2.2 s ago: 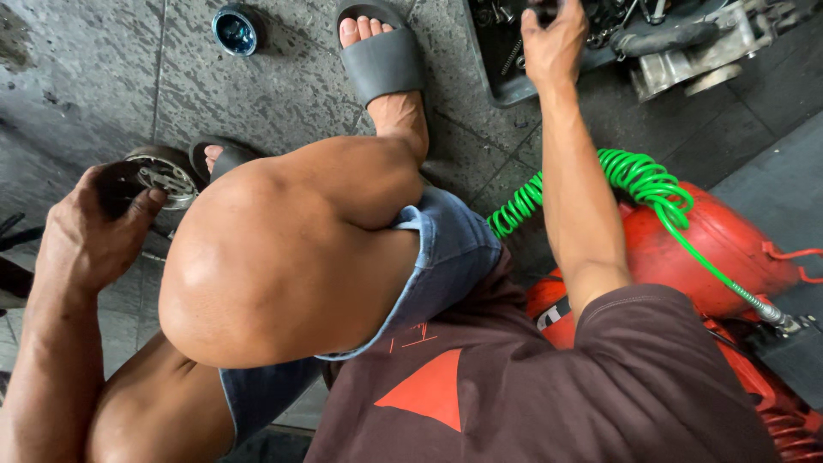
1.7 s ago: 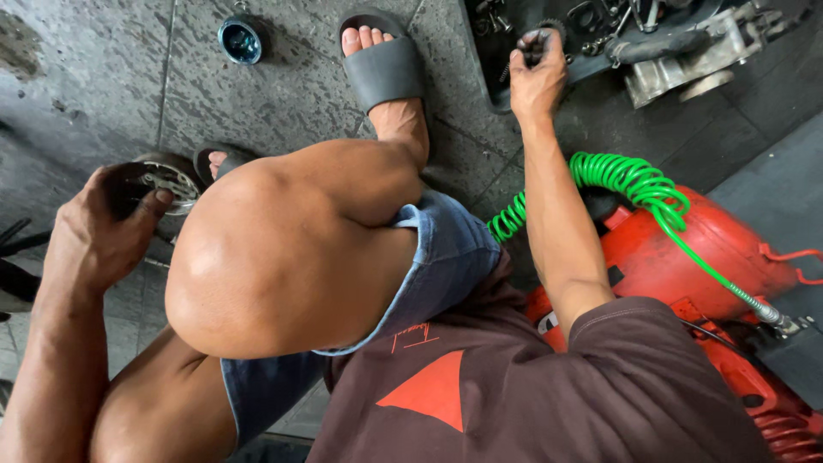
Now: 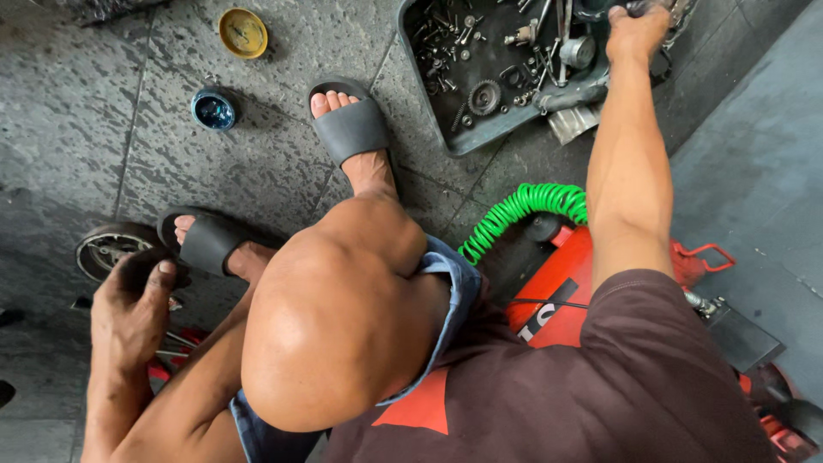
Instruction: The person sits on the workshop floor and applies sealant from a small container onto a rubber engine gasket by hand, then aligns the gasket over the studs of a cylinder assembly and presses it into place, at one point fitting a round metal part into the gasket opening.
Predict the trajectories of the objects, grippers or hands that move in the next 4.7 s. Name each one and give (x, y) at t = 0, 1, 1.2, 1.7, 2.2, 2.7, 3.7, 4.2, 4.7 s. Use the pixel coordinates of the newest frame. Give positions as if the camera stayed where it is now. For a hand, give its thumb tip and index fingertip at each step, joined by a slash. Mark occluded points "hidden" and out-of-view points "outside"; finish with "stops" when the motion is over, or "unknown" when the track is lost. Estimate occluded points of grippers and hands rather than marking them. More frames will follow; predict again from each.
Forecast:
black engine gasket: (144, 271) (220, 230) (231, 215) (214, 213) (244, 230) (233, 261) (243, 237) (266, 255) (295, 235)
left hand: (167, 261)/(165, 253) (263, 305)/(280, 276) (273, 278)/(286, 255) (257, 281)/(282, 267) (211, 287)/(271, 262) (190, 307)/(261, 290) (178, 283)/(216, 269) (191, 282)/(243, 267) (258, 264)/(272, 233)
right hand: outside (310, 247)/(310, 241) (279, 277)/(265, 252) (269, 232)/(267, 224) (263, 222)/(269, 216) (230, 170)/(238, 177) (314, 228)/(281, 214) (284, 237)/(278, 220) (321, 233)/(307, 221)

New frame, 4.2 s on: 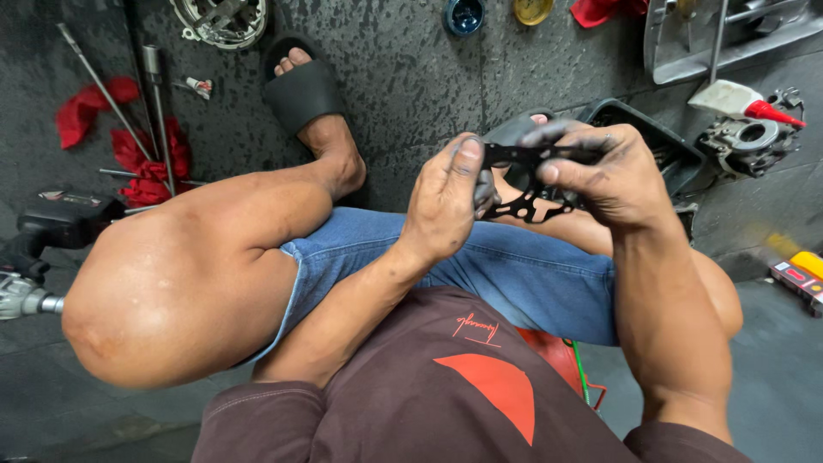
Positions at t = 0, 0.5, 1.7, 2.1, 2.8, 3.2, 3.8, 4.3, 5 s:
black engine gasket: (530, 177) (534, 182) (485, 138) (485, 175) (457, 142) (468, 134) (492, 156) (457, 113) (458, 118)
left hand: (472, 140)/(493, 166) (533, 179)/(510, 162) (466, 132)/(481, 123) (480, 180)/(489, 158) (436, 148)/(452, 129) (395, 140)/(424, 120) (406, 140)/(492, 132) (370, 123)/(455, 85) (374, 130)/(462, 97)
right hand: (544, 178)/(549, 164) (531, 194)/(530, 178) (586, 58)/(573, 81) (492, 79)/(508, 46) (453, 34)/outside (538, 96)/(551, 41) (545, 126)/(611, 56) (497, 212)/(504, 144) (479, 210)/(499, 131)

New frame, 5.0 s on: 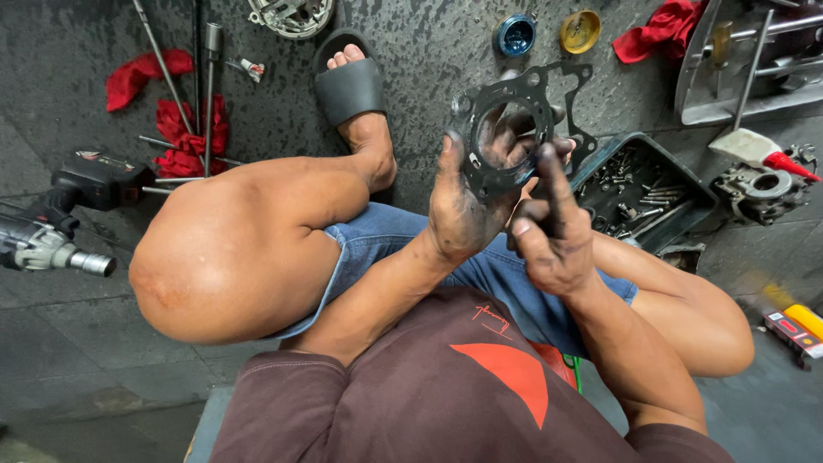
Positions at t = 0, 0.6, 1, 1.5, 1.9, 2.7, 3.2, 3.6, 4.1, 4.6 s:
black engine gasket: (521, 131) (517, 141) (527, 142) (528, 159) (426, 139) (478, 136) (508, 158) (511, 160) (512, 160) (505, 155)
left hand: (441, 133)/(526, 112) (452, 132)/(516, 90) (453, 139)/(527, 105) (481, 167)/(527, 119) (388, 170)/(437, 119) (422, 151)/(477, 108) (455, 172)/(498, 107) (469, 175)/(506, 109) (463, 166)/(507, 113) (469, 166)/(504, 104)
right hand: (523, 220)/(554, 148) (497, 254)/(514, 177) (480, 271)/(482, 190) (488, 244)/(503, 151) (567, 106)/(606, 59) (509, 61)/(531, 26) (531, 195)/(528, 111) (499, 204)/(531, 102) (485, 241)/(482, 144) (482, 221)/(511, 112)

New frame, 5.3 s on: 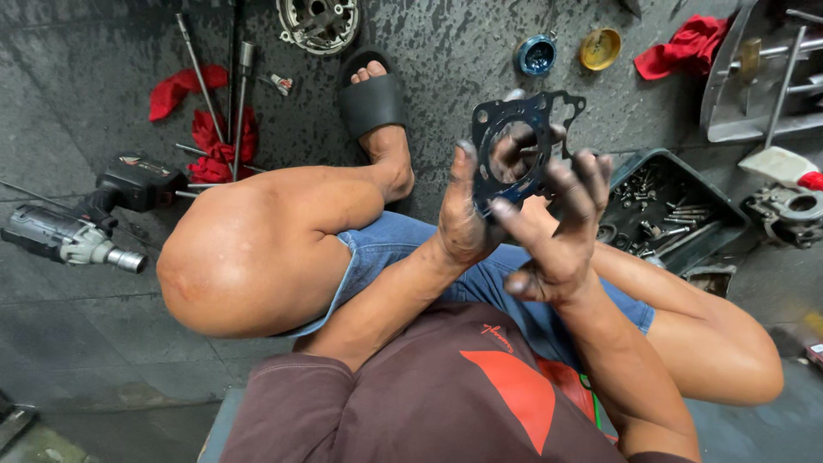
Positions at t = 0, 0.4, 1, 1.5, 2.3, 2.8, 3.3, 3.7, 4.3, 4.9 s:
black engine gasket: (521, 148) (498, 143) (516, 142) (498, 134) (519, 123) (479, 100) (388, 159) (430, 148) (444, 112) (532, 157)
left hand: (453, 145)/(537, 134) (429, 146)/(508, 120) (451, 154)/(530, 127) (435, 151)/(492, 91) (477, 134)/(509, 66) (425, 111)/(481, 65) (344, 190)/(378, 122) (387, 174)/(431, 123) (398, 121)/(456, 76) (443, 132)/(536, 99)
right hand: (504, 286)/(495, 200) (505, 246)/(519, 161) (479, 262)/(483, 169) (503, 236)/(532, 145) (540, 141)/(575, 46) (519, 189)/(543, 121) (534, 110)/(562, 78) (515, 64)/(540, 36) (512, 49)/(557, 5) (592, 254)/(717, 94)

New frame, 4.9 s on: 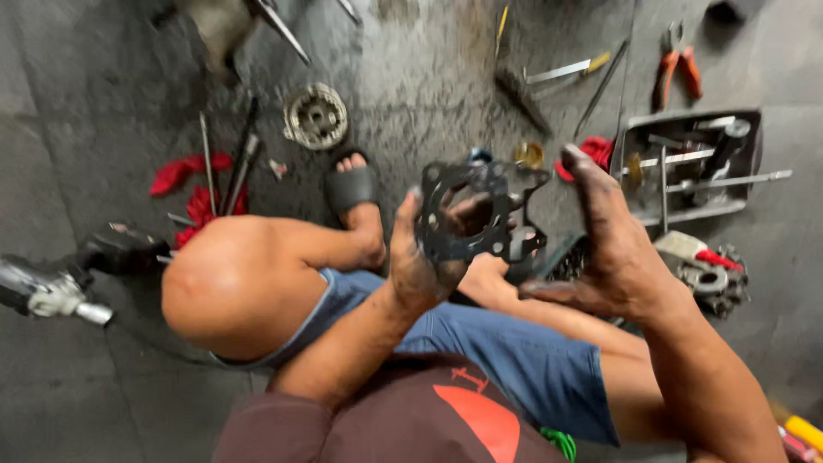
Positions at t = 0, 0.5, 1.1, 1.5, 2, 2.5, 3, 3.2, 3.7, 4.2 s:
black engine gasket: (478, 212) (495, 230) (474, 223) (444, 223) (446, 220) (466, 204) (455, 179) (449, 180) (455, 191) (456, 206)
left hand: (411, 191)/(478, 172) (416, 194)/(479, 184) (419, 222)/(454, 157) (374, 206)/(430, 159) (375, 201)/(426, 159) (393, 181)/(449, 147) (395, 168)/(443, 129) (382, 167)/(446, 143) (395, 178)/(442, 132) (381, 190)/(433, 145)
right hand: (533, 290)/(582, 157) (522, 285)/(579, 175) (473, 303)/(550, 190) (516, 294)/(506, 219) (522, 341)/(486, 271) (501, 334)/(487, 257) (463, 281)/(472, 202) (461, 289)/(467, 218) (475, 270)/(477, 196) (515, 253)/(528, 196)

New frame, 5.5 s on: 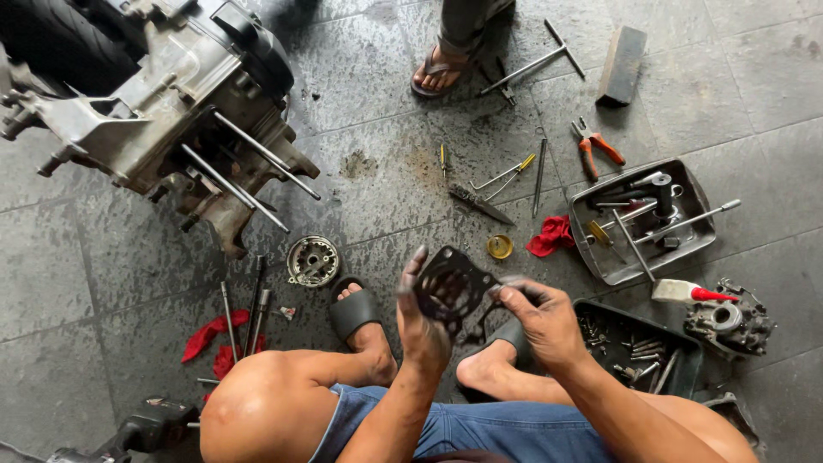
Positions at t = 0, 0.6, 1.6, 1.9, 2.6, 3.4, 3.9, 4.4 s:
black engine gasket: (457, 293) (455, 295) (398, 337) (401, 328) (432, 329) (429, 319) (438, 321) (448, 326)
left hand: (396, 285)/(420, 249) (438, 284)/(431, 255) (352, 360)/(377, 304) (354, 343)/(382, 287) (391, 327)/(411, 276) (375, 335)/(409, 275) (382, 332)/(426, 274) (407, 327)/(437, 274)
right hand: (503, 294)/(497, 294) (468, 331)/(462, 304) (457, 279)/(458, 263) (457, 282)/(469, 260) (503, 347)/(462, 317) (502, 409)/(448, 355) (447, 427)/(433, 338) (440, 397)/(436, 309)

